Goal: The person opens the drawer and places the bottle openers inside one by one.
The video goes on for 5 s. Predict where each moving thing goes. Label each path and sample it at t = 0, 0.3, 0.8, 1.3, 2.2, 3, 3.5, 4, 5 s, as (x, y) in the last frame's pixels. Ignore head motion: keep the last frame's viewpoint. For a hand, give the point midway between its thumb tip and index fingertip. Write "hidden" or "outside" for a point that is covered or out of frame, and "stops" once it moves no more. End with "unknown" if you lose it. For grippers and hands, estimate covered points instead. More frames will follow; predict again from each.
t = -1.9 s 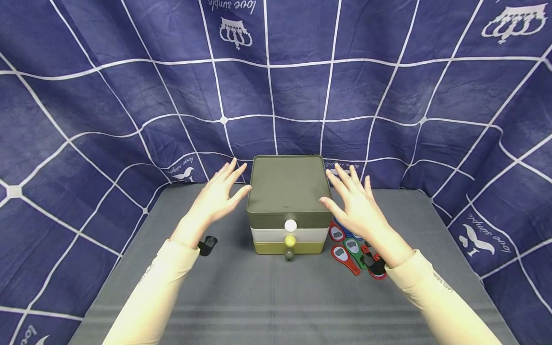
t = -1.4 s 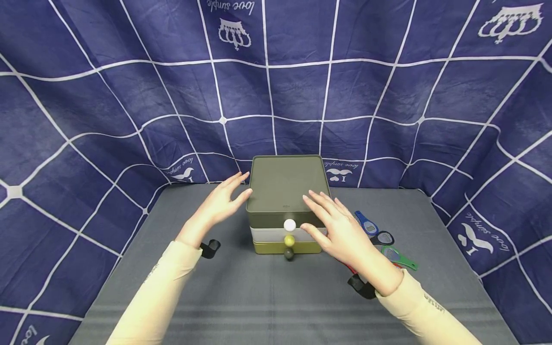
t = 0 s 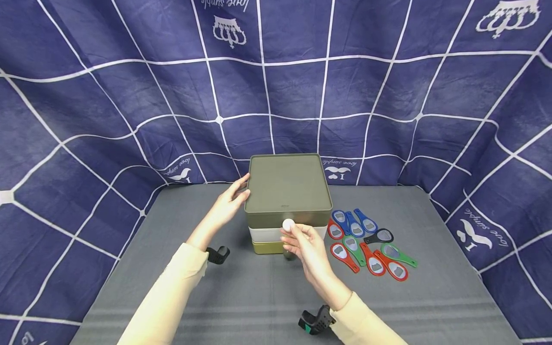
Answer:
olive green drawer with white knob: (288, 219) (288, 220) (288, 228) (290, 238) stops
green bottle opener: (397, 255) (397, 255) (397, 255) (397, 255) (397, 255) (397, 255) (397, 255) (391, 250) (391, 244)
right hand: (287, 228) (288, 228) (289, 247) (292, 263) (300, 269) (383, 242) (393, 250) (393, 253) (393, 241)

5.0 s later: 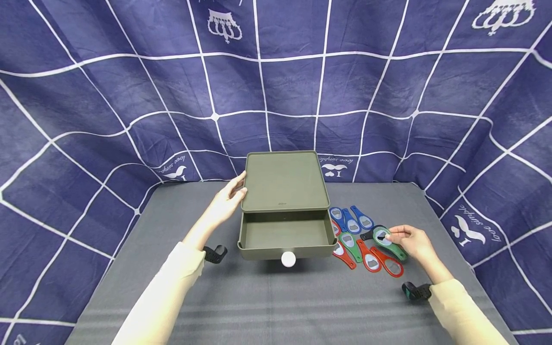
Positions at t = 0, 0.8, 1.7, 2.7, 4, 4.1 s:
green bottle opener: (387, 241) (338, 202) (281, 239) (283, 244) stops
right hand: (389, 238) (336, 194) (273, 235) (299, 218) (384, 253) (386, 256)

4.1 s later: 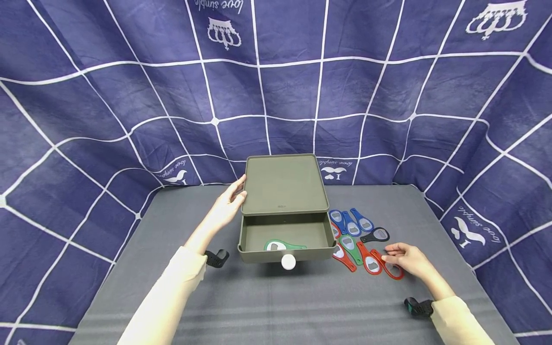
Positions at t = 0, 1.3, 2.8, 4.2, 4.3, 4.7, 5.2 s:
red bottle opener: (389, 266) (387, 268) (303, 221) (286, 244) stops
right hand: (386, 258) (387, 265) (298, 218) (286, 239) (288, 236) (324, 211) (358, 221)

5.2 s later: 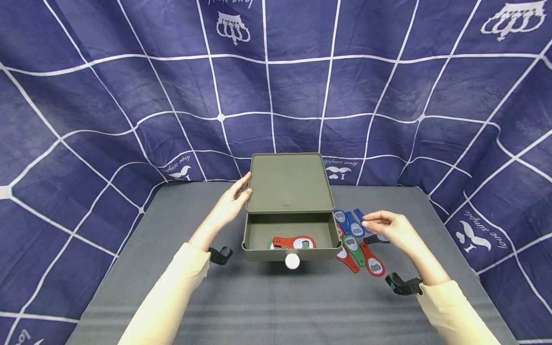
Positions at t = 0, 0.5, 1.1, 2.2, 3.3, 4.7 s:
red bottle opener: (373, 262) (373, 262) (372, 261) (377, 258) (332, 211) (297, 239)
right hand: (363, 223) (373, 249) (371, 261) (375, 252) (328, 205) (295, 240)

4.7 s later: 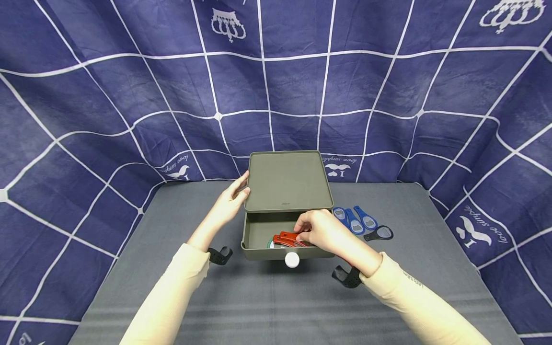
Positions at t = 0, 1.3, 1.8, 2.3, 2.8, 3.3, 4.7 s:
olive green drawer with white knob: (290, 237) (290, 237) (290, 237) (291, 235) (292, 236) (291, 234) (289, 217)
right hand: (293, 239) (301, 260) (294, 292) (287, 273) (287, 269) (285, 266) (284, 229)

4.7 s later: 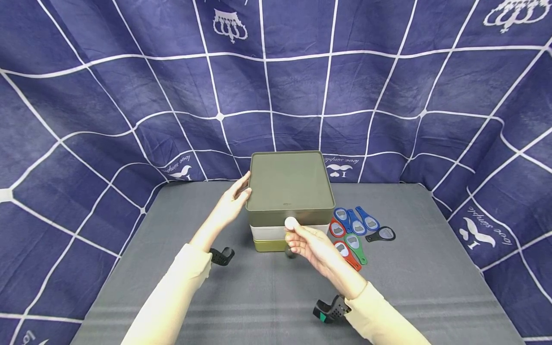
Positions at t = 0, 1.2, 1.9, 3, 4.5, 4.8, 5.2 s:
white drawer with yellow knob: (281, 233) (290, 232) (290, 236) (291, 251) stops
right hand: (286, 229) (283, 245) (286, 246) (287, 283) (340, 274) (358, 247) (358, 243)

